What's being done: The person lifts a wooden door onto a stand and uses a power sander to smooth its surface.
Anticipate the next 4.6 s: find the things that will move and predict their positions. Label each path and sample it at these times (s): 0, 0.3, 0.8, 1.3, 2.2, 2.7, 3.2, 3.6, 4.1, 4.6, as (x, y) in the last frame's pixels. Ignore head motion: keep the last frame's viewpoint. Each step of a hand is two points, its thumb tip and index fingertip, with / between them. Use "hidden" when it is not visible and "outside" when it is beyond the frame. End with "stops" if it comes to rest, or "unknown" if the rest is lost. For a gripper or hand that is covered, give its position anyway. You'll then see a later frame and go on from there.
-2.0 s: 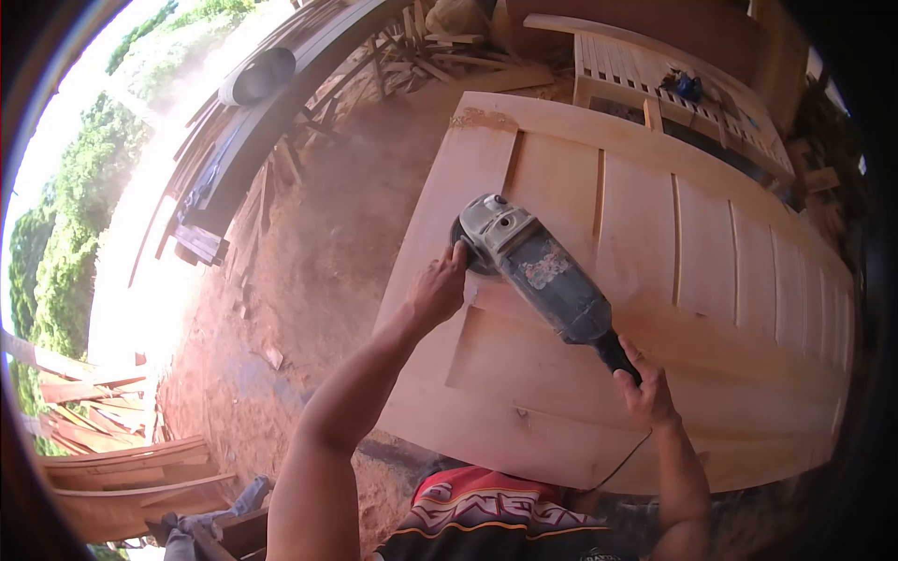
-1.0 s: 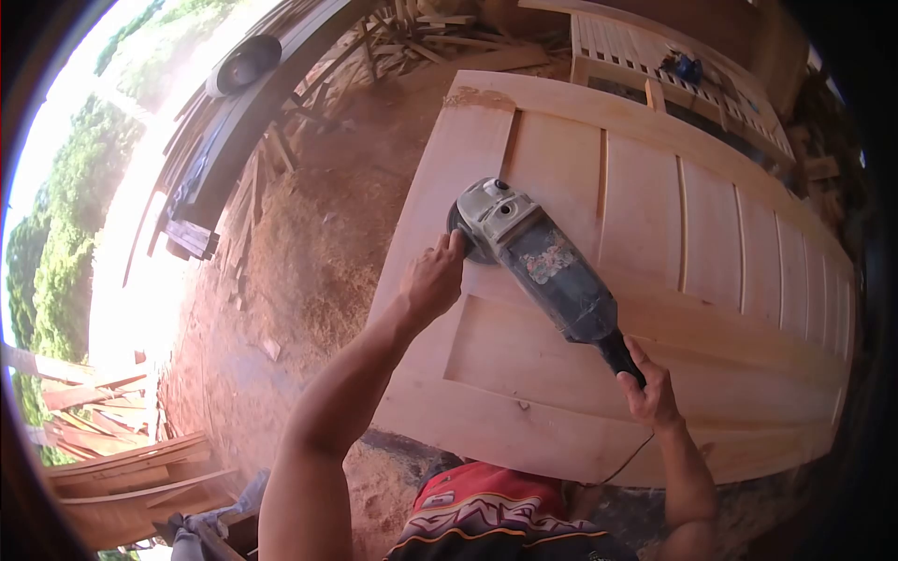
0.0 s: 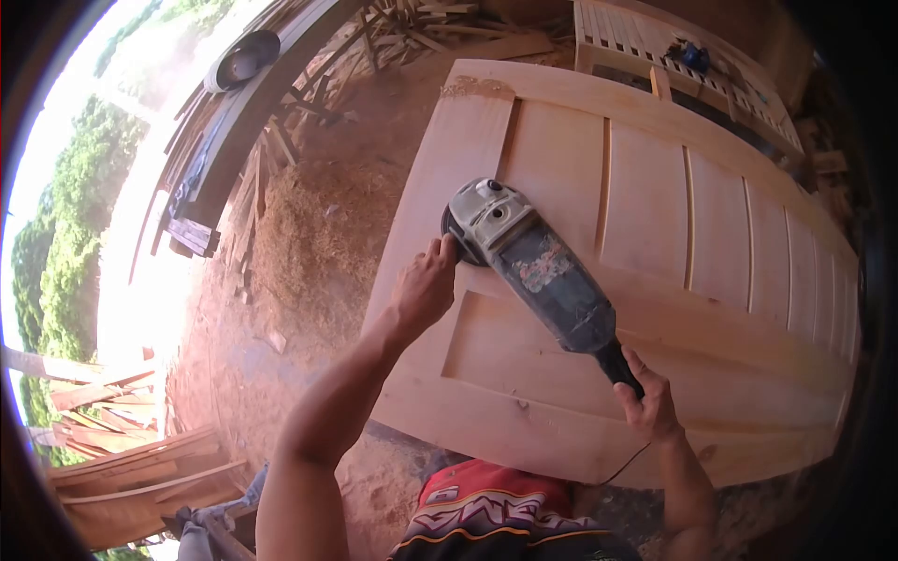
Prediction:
grey corded power sander: (537, 269) (522, 262) (482, 329) (537, 120) (513, 146) (486, 287) (543, 127) (550, 77) (551, 83) (552, 94)
left hand: (442, 272)/(448, 245) (427, 269)/(431, 241) (393, 342)/(390, 315) (458, 127)/(461, 107) (433, 151)/(435, 136) (400, 297)/(398, 271) (468, 126)/(470, 110) (481, 75)/(486, 60) (481, 79)/(483, 66) (478, 94)/(476, 82)
right hand: (617, 385)/(626, 345) (607, 372)/(612, 332) (580, 428)/(580, 392) (607, 200)/(611, 169) (591, 238)/(597, 208) (579, 400)/(583, 359) (619, 215)/(623, 189) (611, 132)/(613, 113) (615, 143)/(616, 123) (623, 166)/(623, 144)

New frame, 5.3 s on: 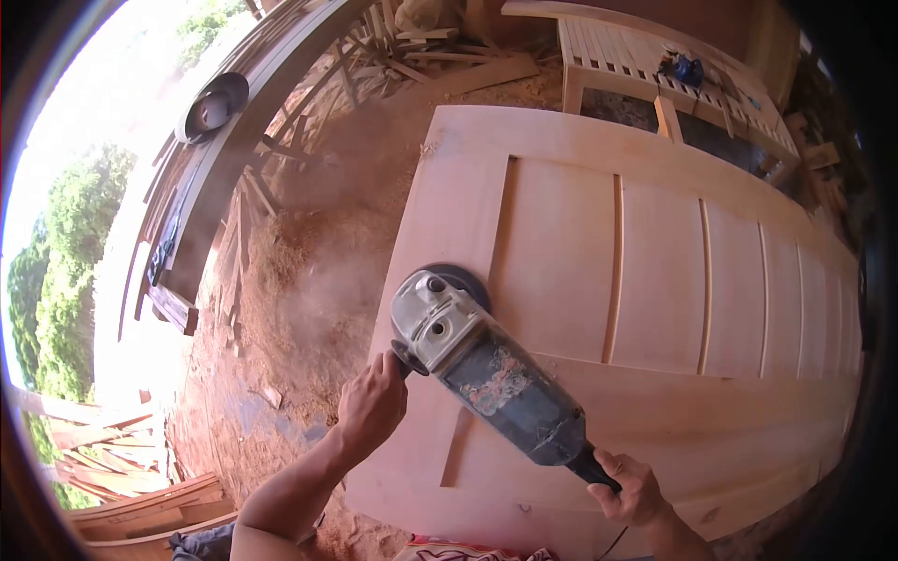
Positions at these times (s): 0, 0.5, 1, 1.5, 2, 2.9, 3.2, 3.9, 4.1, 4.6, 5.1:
grey corded power sander: (492, 380) (500, 143) (478, 159) (454, 268) (488, 134) (495, 132) (488, 147) (473, 212) (458, 295) (424, 501) (434, 331)
left hand: (397, 379)/(391, 362) (422, 141)/(422, 130) (398, 166)/(399, 153) (368, 275)/(363, 266) (421, 134)/(415, 117) (437, 118)/(428, 115) (424, 138)/(417, 136) (402, 205)/(394, 196) (382, 292)/(373, 277) (363, 503)/(347, 489) (364, 331)/(352, 319)
right hand: (590, 488)/(598, 447) (580, 224)/(586, 195) (566, 243)/(571, 212) (560, 385)/(565, 337) (562, 212)/(568, 181) (564, 209)/(570, 179) (560, 224)/(567, 192) (567, 319)/(573, 280) (563, 410)/(570, 366) outside/(531, 539) (553, 433)/(555, 385)

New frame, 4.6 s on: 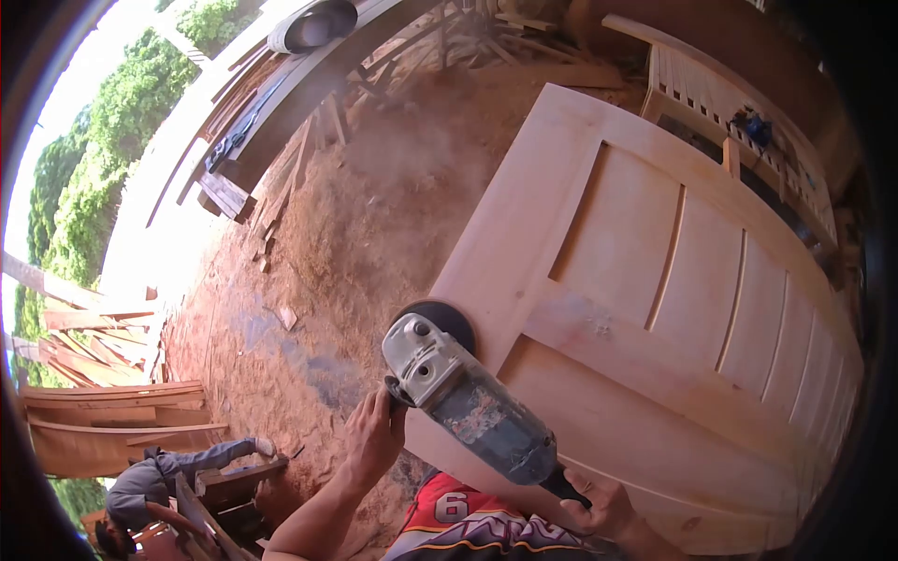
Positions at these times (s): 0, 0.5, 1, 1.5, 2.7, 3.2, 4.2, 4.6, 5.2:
grey corded power sander: (474, 410) (537, 240) (609, 120) (622, 119) (622, 166) (572, 305) (643, 186) (640, 123) (597, 237)
left hand: (403, 405)/(392, 387) (466, 229)/(456, 217) (556, 98)/(546, 94) (573, 94)/(562, 88) (568, 138)/(555, 129) (506, 286)/(490, 277) (585, 166)/(568, 155) (588, 103)/(573, 93) (534, 223)/(512, 216)
right hand: (563, 500)/(566, 470) (617, 353)/(625, 312) (661, 196)/(665, 175) (667, 192)/(672, 174) (670, 272)/(679, 245) (627, 437)/(642, 399) (704, 292)/(706, 266) (696, 198)/(697, 180) (669, 354)/(673, 319)

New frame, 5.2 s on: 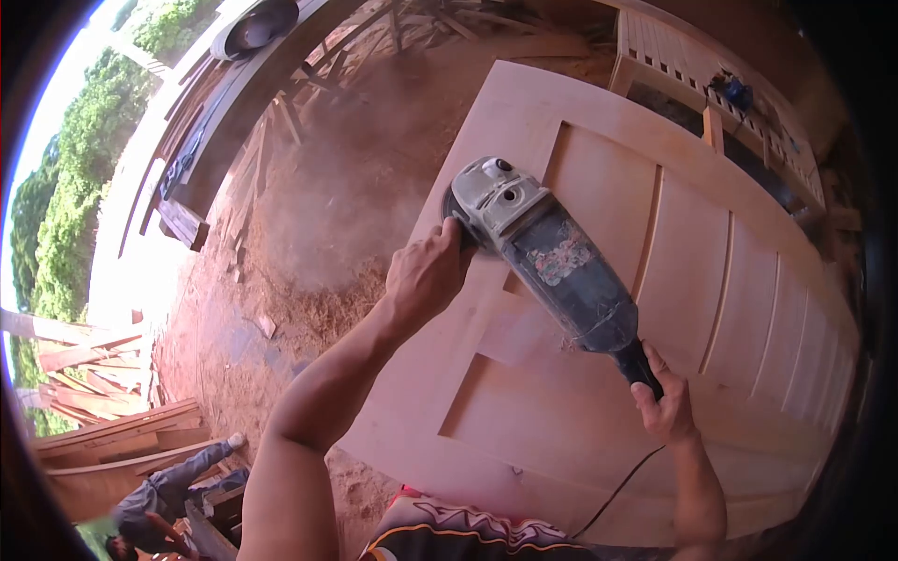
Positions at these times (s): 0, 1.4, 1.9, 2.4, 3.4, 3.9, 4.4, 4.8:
grey corded power sander: (549, 258) (569, 91) (524, 162) (434, 428) (554, 122) (567, 96) (592, 116) (562, 113)
left hand: (473, 247)/(448, 239) (514, 75)/(495, 63) (453, 154)/(434, 147) (365, 430)/(349, 412) (489, 108)/(469, 101) (511, 80)/(490, 70) (537, 92)/(518, 76) (505, 92)/(488, 78)
right hand: (635, 386)/(642, 344) (636, 169)/(639, 145) (618, 273)/(622, 233) (541, 513)/(542, 484) (636, 218)/(637, 189) (642, 175)/(641, 144) (654, 211)/(659, 184) (627, 203)/(634, 175)

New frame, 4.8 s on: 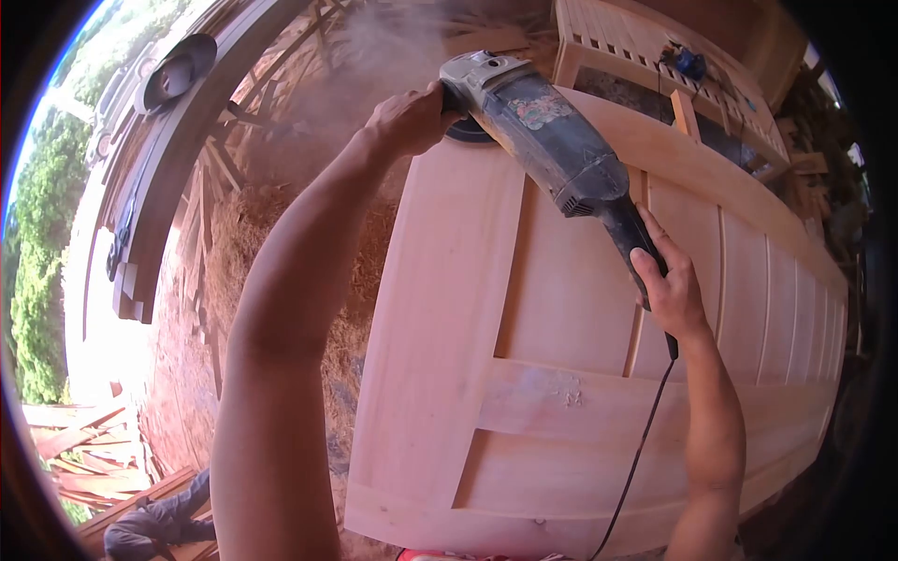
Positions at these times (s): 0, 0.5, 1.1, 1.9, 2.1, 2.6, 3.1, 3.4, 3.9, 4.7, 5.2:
grey corded power sander: (540, 136) (582, 131) (532, 235) (465, 546) (483, 536) (560, 334) (523, 440) (513, 488) (481, 531) (604, 138) (525, 269)
left hand: (460, 114)/(436, 98) (507, 105)/(478, 85) (434, 216)/(407, 204) (401, 556)/(380, 547) (412, 545)/(391, 541) (464, 317)/(431, 306) (432, 432)/(403, 421) (431, 488)/(404, 480) (407, 528)/(387, 522) (527, 110)/(500, 93) (429, 252)/(399, 236)
right hand: (635, 249)/(635, 208) (665, 246)/(665, 206) (634, 370)/(637, 317) outside outside/(592, 553) (654, 440)/(660, 391) (618, 517)/(627, 479) (601, 554)/(609, 523) outside/(583, 555) (684, 259)/(681, 217) (632, 401)/(636, 347)

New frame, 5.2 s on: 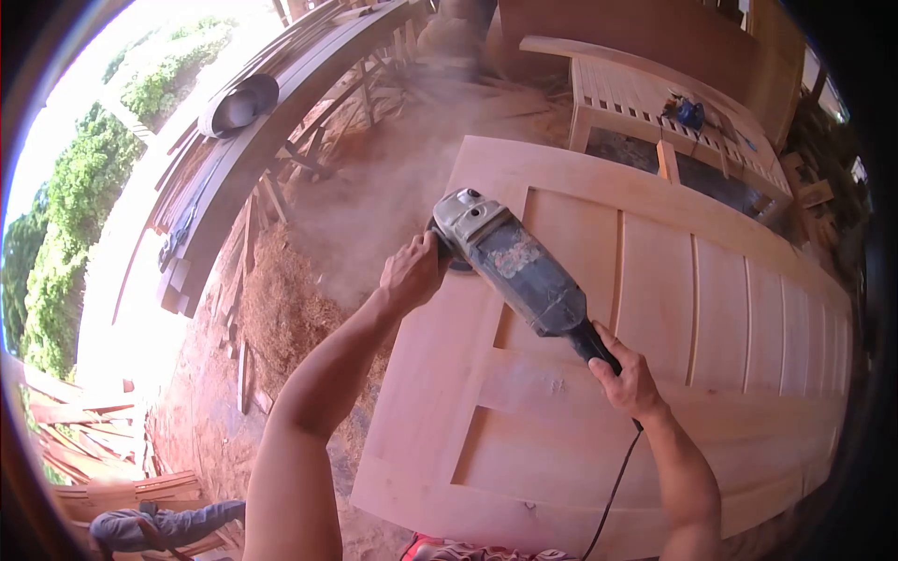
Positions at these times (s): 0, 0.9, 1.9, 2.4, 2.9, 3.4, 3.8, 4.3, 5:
grey corded power sander: (511, 265) (481, 347) (482, 361) (424, 546) outside outside outside outside outside
left hand: (449, 257)/(430, 246) (415, 341)/(394, 338) (415, 345)/(396, 336) (365, 529)/(350, 521) (412, 555)/(403, 547) (419, 558)/(412, 550) outside outside outside
right hand: (593, 361)/(597, 324) (579, 437)/(579, 396) (564, 463)/(570, 425) outside outside outside outside outside outside

